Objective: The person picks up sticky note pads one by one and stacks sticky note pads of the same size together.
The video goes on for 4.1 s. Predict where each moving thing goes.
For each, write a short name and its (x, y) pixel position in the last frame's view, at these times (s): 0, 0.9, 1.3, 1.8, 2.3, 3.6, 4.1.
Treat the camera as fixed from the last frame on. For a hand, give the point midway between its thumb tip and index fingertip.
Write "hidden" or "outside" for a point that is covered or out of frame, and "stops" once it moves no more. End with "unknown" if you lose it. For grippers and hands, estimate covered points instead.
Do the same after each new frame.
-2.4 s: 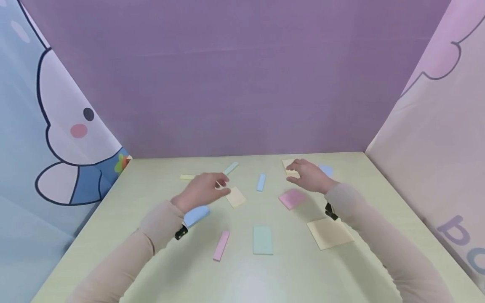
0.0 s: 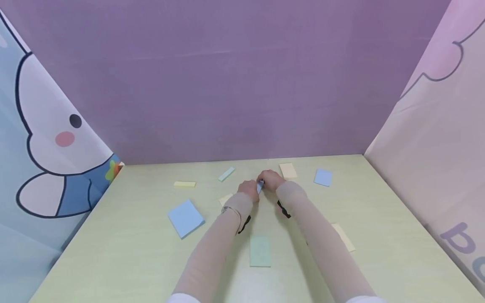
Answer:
left hand: (254, 194) (252, 192) (250, 189) (251, 187) (251, 188) (248, 189) (227, 169)
right hand: (258, 184) (264, 188) (267, 190) stops

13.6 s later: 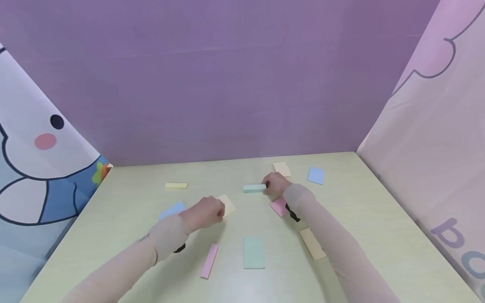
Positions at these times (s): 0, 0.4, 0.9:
left hand: (219, 220) (207, 255) (205, 276)

